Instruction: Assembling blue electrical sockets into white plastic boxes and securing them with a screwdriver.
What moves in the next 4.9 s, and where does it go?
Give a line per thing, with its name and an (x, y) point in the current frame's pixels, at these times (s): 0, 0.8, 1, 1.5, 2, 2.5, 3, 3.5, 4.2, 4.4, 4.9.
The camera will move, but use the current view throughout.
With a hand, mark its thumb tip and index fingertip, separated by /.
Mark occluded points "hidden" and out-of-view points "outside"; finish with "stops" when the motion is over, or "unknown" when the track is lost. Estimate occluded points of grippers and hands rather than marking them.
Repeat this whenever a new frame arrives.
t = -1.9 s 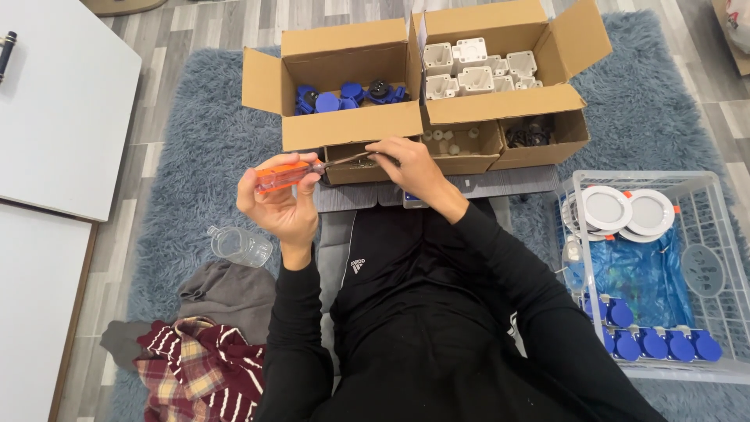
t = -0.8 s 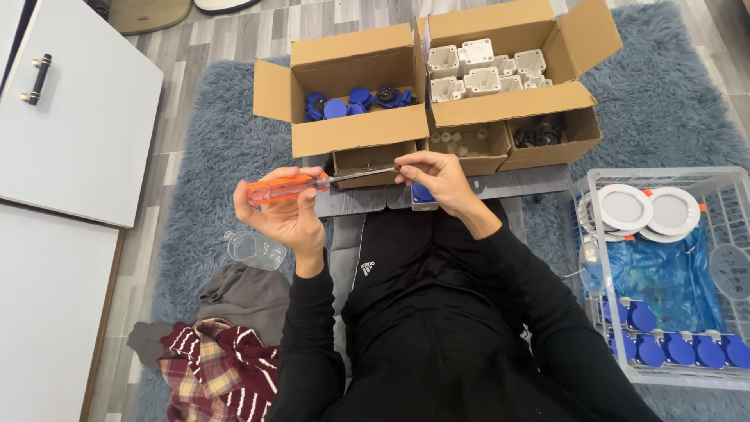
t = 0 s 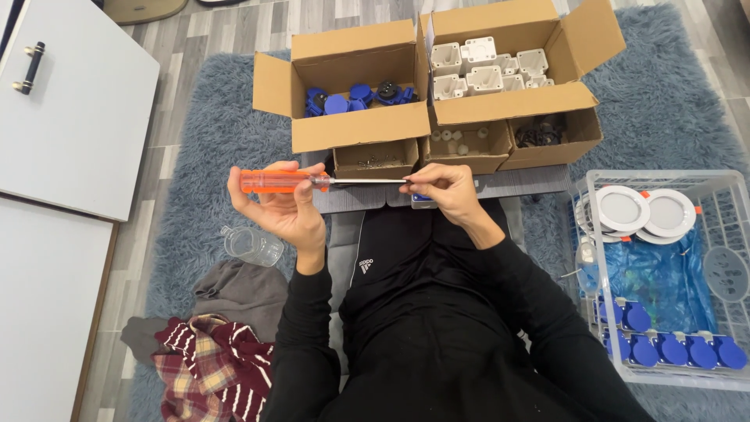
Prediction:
orange-handled screwdriver: (312, 182) (331, 172) (331, 171) (349, 162) (363, 151) (375, 147) (393, 151) (394, 147) (400, 154) stops
left hand: (305, 179)/(231, 172) (339, 168)/(271, 143) (340, 168)/(273, 141) (363, 160)/(308, 127) (378, 155)/(332, 120) (393, 150)/(351, 115) (411, 150)/(390, 114) (404, 145)/(394, 112) (390, 139)/(398, 112) (417, 149)/(404, 116) (420, 150)/(404, 113)
right hand: (411, 186)/(412, 175) (406, 203)/(408, 201) (407, 204)/(413, 204) (410, 202)/(416, 205) (414, 206)/(419, 208) stops

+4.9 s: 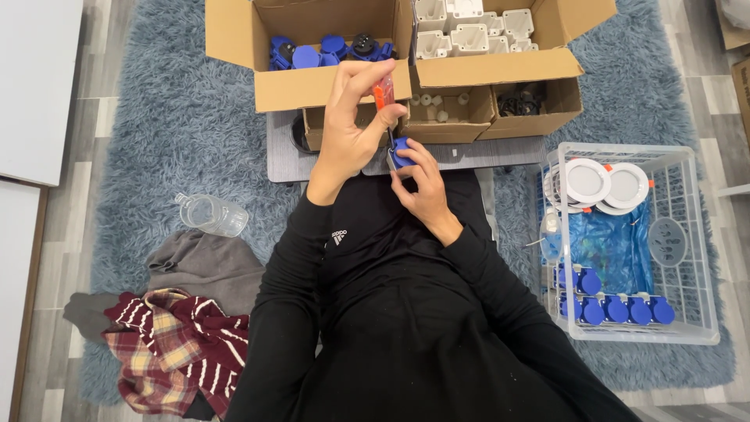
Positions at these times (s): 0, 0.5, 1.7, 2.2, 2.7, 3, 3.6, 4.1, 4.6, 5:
left hand: (407, 109)/(393, 65) (409, 109)/(397, 67) (394, 99)/(400, 66) (396, 100)/(396, 64) (413, 112)/(401, 72) (391, 101)/(399, 69) (406, 112)/(403, 71) (411, 109)/(402, 71) stops

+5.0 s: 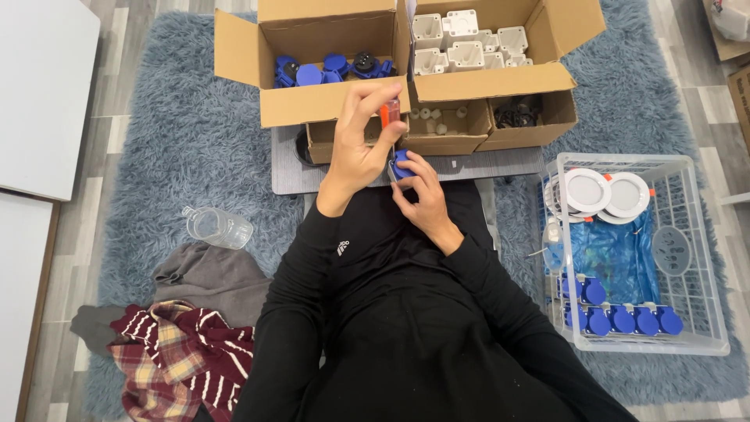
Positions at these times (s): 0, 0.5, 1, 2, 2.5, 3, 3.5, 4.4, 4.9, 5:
orange-handled screwdriver: (393, 124) (392, 125) (399, 130) (410, 190) (418, 254) stops
blue socket in white box: (401, 165) (401, 165) (401, 165) (405, 168) (406, 169) (410, 168) (422, 174) (398, 217) (402, 225) (400, 224)
left hand: (408, 124)/(400, 88) (407, 124)/(401, 84) (400, 124)/(415, 95) (414, 197)/(425, 176) (413, 254)/(428, 253) (375, 355)/(396, 349) (398, 289)/(410, 275) (399, 242)/(389, 201) (395, 232)/(393, 199) (389, 224)/(392, 198)
right hand: (394, 185)/(400, 187) (392, 181)/(399, 182) (392, 180)/(399, 182) (400, 183)/(405, 181) (395, 186)/(414, 160) (399, 186)/(419, 153) (423, 186)/(437, 153) (415, 229)/(414, 187) (404, 242)/(404, 204) (404, 243)/(403, 208)

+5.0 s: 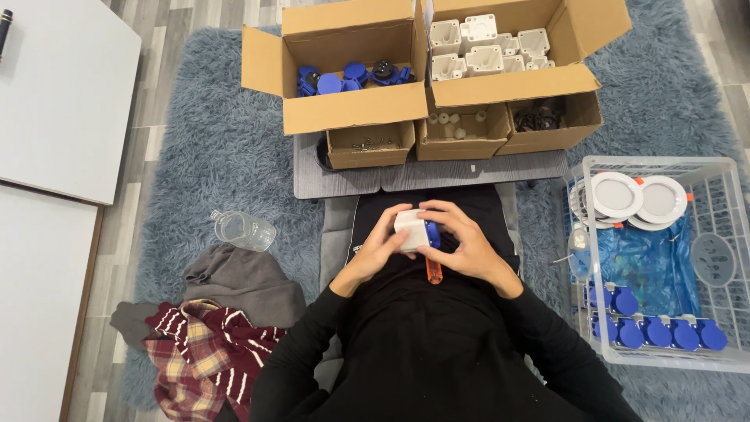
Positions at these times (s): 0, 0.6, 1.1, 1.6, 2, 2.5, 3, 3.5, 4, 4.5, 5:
left hand: (406, 231)/(409, 205) (419, 249)/(411, 214) (411, 241)/(406, 203) (403, 234)/(410, 213) (417, 254)/(410, 209) (406, 239)/(406, 211) (414, 251)/(403, 204) (415, 248)/(407, 204) (410, 245)/(402, 207) (412, 244)/(403, 200) (416, 243)/(411, 210)
right hand: (419, 249)/(418, 214) (427, 233)/(425, 207) (417, 254)/(420, 202) (420, 249)/(415, 221) (423, 235)/(422, 207) (416, 247)/(415, 211) (417, 237)/(420, 198) (416, 245)/(414, 207) (416, 249)/(419, 199) (418, 243)/(422, 203) (423, 236)/(419, 203)

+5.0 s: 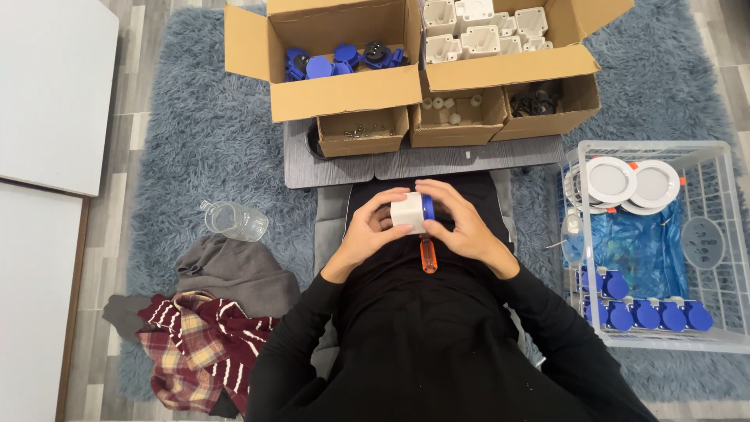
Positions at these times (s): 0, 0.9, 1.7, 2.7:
blue socket in white box: (411, 212) (415, 212) (417, 217) (429, 216)
left hand: (413, 230)/(408, 195) (414, 234)/(404, 195) (416, 245)/(409, 206) (425, 240)/(425, 206)
right hand: (421, 223)/(416, 189) (418, 231)/(420, 192) (430, 219)/(422, 192) (436, 223)/(432, 193)

